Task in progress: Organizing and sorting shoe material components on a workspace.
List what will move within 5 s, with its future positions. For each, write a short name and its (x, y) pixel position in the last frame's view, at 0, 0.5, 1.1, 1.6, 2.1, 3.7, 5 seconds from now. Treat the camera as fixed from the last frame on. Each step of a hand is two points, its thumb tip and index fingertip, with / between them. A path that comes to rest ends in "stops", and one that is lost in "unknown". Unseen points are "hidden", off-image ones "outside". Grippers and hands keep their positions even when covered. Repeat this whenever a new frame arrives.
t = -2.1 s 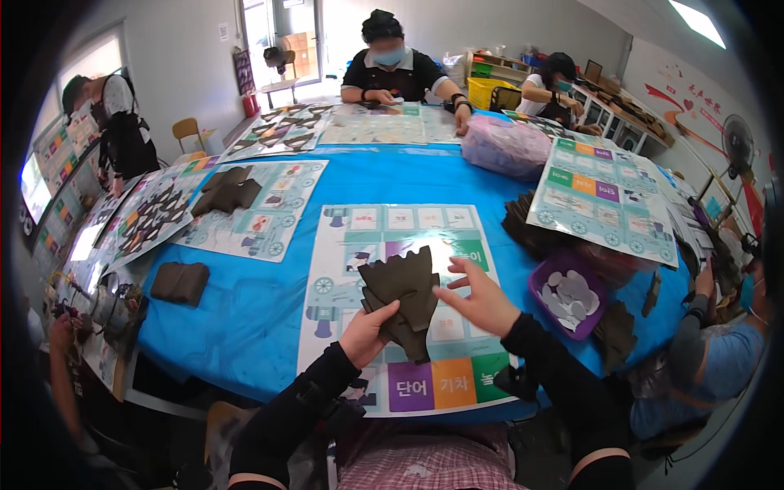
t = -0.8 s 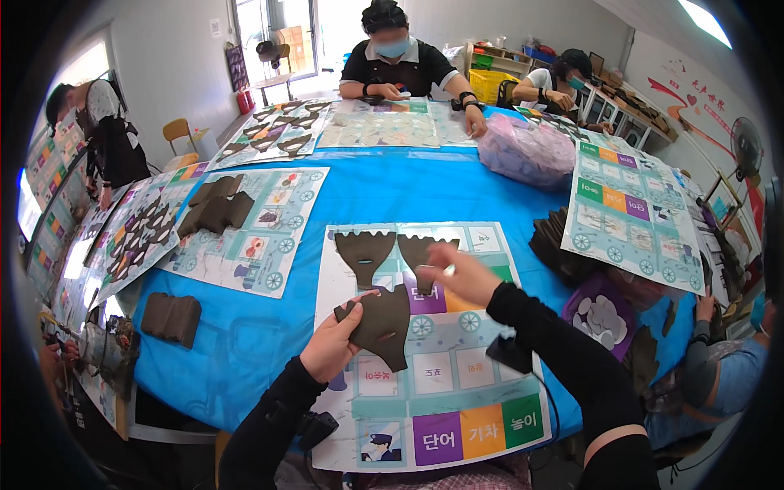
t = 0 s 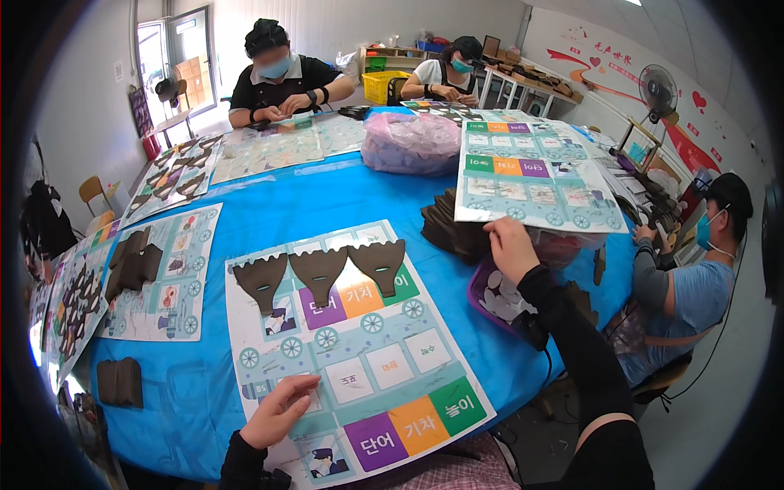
stack of brown scalloped pieces: hidden (474, 220) (328, 378) (272, 433) (265, 450) (293, 433) (281, 467)
brown scalloped shoe piece: hidden hidden hidden (317, 430) (272, 366) stops
brown scalloped shoe piece: hidden hidden hidden hidden hidden (316, 425) (418, 328)
left hand: (308, 402)/(316, 379) (304, 400)/(312, 380) (323, 385)/(342, 370) (294, 443)/(293, 419) (273, 467)/(266, 443) (312, 446)/(297, 421) (298, 479)/(281, 452)
right hand: (488, 238)/(488, 232) (475, 228)/(497, 223) (364, 410)/(359, 378) (299, 407)/(284, 392) (281, 405)/(267, 387) (331, 395)/(319, 386) (307, 432)/(311, 423)

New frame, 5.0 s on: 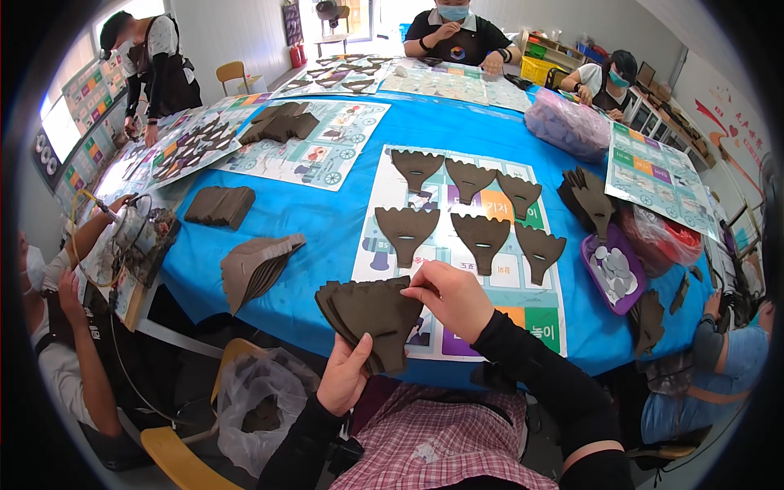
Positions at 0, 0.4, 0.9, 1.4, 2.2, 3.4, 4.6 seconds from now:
stack of brown scalloped pieces: (359, 321) (336, 326) (329, 306) (348, 293) (403, 304) (214, 260) hidden
brown scalloped shoe piece: hidden hidden hidden hidden (460, 310) (527, 311) (527, 311)
fanned bundle of brown pieces: (257, 267) (257, 267) (257, 267) (257, 267) (257, 267) (257, 239) hidden
left hand: (370, 336)/(365, 310) (356, 342)/(347, 314) (336, 338)/(320, 309) (340, 319)/(330, 296) (404, 334)/(394, 303) (216, 271)/(214, 260) unknown
right hand: (411, 292)/(419, 285) (414, 275)/(420, 272) (377, 300)/(387, 257) (463, 289)/(463, 283) (480, 310)/(486, 279) (243, 254)/(270, 244) (718, 300)/(718, 290)

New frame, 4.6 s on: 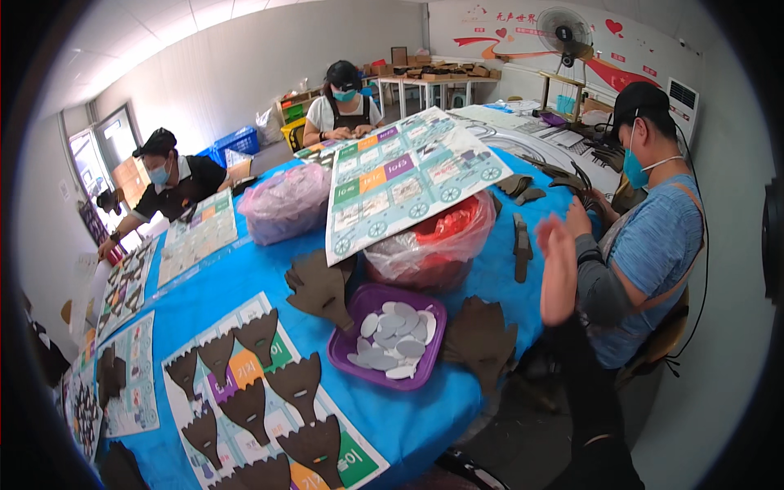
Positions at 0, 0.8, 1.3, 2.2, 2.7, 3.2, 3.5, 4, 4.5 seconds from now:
stack of brown scalloped pieces: hidden (285, 478) (175, 481) hidden hidden hidden outside (207, 482) (162, 451)
laminated train poster sheet: (404, 178) (404, 178) (404, 178) (411, 164) (334, 151) (248, 408) (254, 410) stops
brown scalloped shoe piece: hidden hidden hidden hidden hidden hidden hidden (226, 477) (183, 345)
right hand: (555, 234)/(548, 219) (322, 458)/(303, 441) (342, 463)/(333, 448) (506, 142)/(504, 138) (516, 220)/(506, 215) (358, 449)/(348, 433) (395, 488)/outside (221, 489)/(218, 483) (179, 330)/(187, 321)

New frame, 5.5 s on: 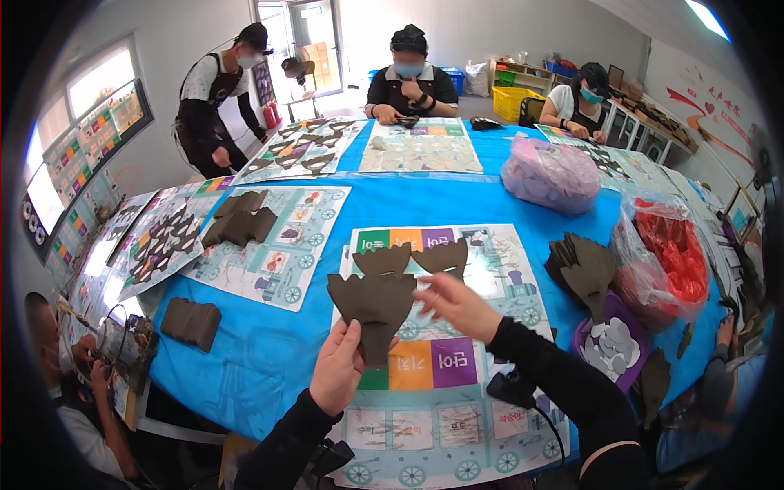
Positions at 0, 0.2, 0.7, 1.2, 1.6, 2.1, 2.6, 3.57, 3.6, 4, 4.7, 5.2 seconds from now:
stack of brown scalloped pieces: (371, 309) (391, 311) (393, 322) hidden hidden hidden hidden hidden hidden hidden hidden hidden
brown scalloped shoe piece: (441, 257) (441, 257) (441, 257) (441, 257) (447, 252) (458, 214) (473, 212) (454, 251) (454, 250) (451, 266) stops
brown scalloped shoe piece: hidden hidden (508, 243) (508, 262) stops
left hand: (357, 320)/(373, 309) (381, 329)/(394, 316) (380, 340)/(393, 320) (378, 339)/(386, 319) (392, 374)/(383, 331) (399, 391)/(393, 353) (394, 385)/(390, 349) (396, 383)/(403, 358) (393, 385)/(399, 359) (389, 382)/(395, 356) (376, 371)/(385, 352) (373, 369)/(382, 353)
right hand: (425, 292)/(430, 269) (426, 316)/(434, 280) (529, 230)/(535, 219) (428, 290)/(440, 293) (453, 270)/(467, 265) (476, 211)/(474, 212) (480, 235)/(476, 239) (463, 271)/(467, 262) (456, 272)/(460, 263) (571, 292)/(595, 259) (639, 238)/(640, 233) (601, 250)/(601, 244)

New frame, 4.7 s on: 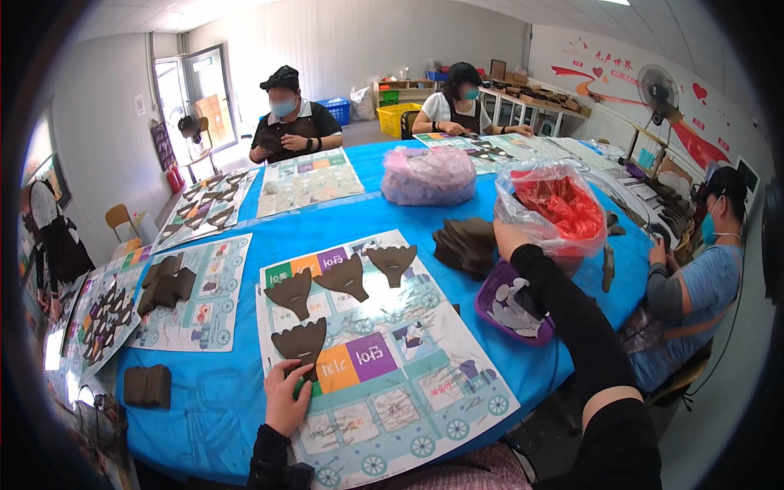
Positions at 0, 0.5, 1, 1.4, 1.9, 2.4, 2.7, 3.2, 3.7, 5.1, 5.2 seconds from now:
brown scalloped shoe piece: hidden (463, 221) (371, 325) (371, 325) (371, 327) (361, 331) stops
small bunch of brown pieces: hidden hidden hidden hidden hidden (470, 229) (479, 235) (418, 237) (404, 361) (463, 378) (463, 377)
brown scalloped shoe piece: hidden hidden hidden hidden hidden hidden hidden hidden (337, 419) (325, 441) (325, 441)
left hand: (312, 386)/(313, 367) (309, 385)/(311, 368) (311, 383)/(313, 365) (365, 408)/(366, 373) (397, 395)/(395, 362) (389, 401)/(388, 368) (392, 399)/(390, 367) (386, 403)/(388, 368) (335, 431)/(331, 418) (413, 454)/(398, 431) (415, 456)/(400, 433)
right hand: (518, 204)/(519, 200) (482, 226)/(481, 221) (419, 300)/(424, 281) (463, 247)/(485, 236) (488, 242)/(496, 236) (492, 219)/(488, 212) (498, 222)/(493, 216) (448, 269)/(450, 261) (436, 386)/(429, 362) (486, 385)/(483, 384) (487, 385)/(483, 383)

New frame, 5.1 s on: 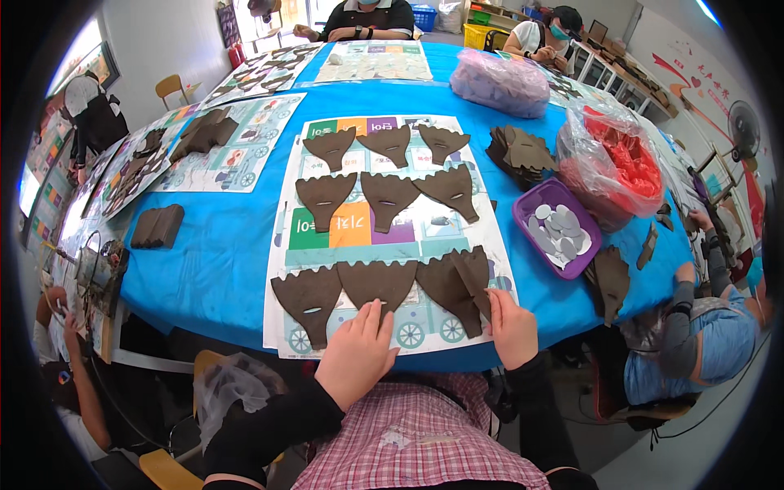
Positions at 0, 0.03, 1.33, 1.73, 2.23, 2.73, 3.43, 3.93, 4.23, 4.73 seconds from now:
small bunch of brown pieces: (473, 276) (474, 275) (466, 274) (467, 268) (476, 266) (492, 259) (606, 135) (603, 167) stops
left hand: (393, 345)/(386, 312) (394, 348)/(388, 316) (421, 331)/(421, 294) (425, 325)/(418, 285) (426, 326)/(424, 284) (436, 338)/(437, 284) (434, 373)/(458, 339) (507, 480)/outside (499, 453)/(557, 444) (295, 279)/(270, 250)
right hand: (493, 295)/(490, 295) (495, 296)/(491, 294) (469, 314)/(482, 293) (489, 301)/(493, 293) (495, 298)/(498, 294) (512, 293)/(511, 280) (621, 161)/(618, 144) (599, 208)/(598, 183) (548, 298)/(537, 277) (512, 330)/(520, 308)

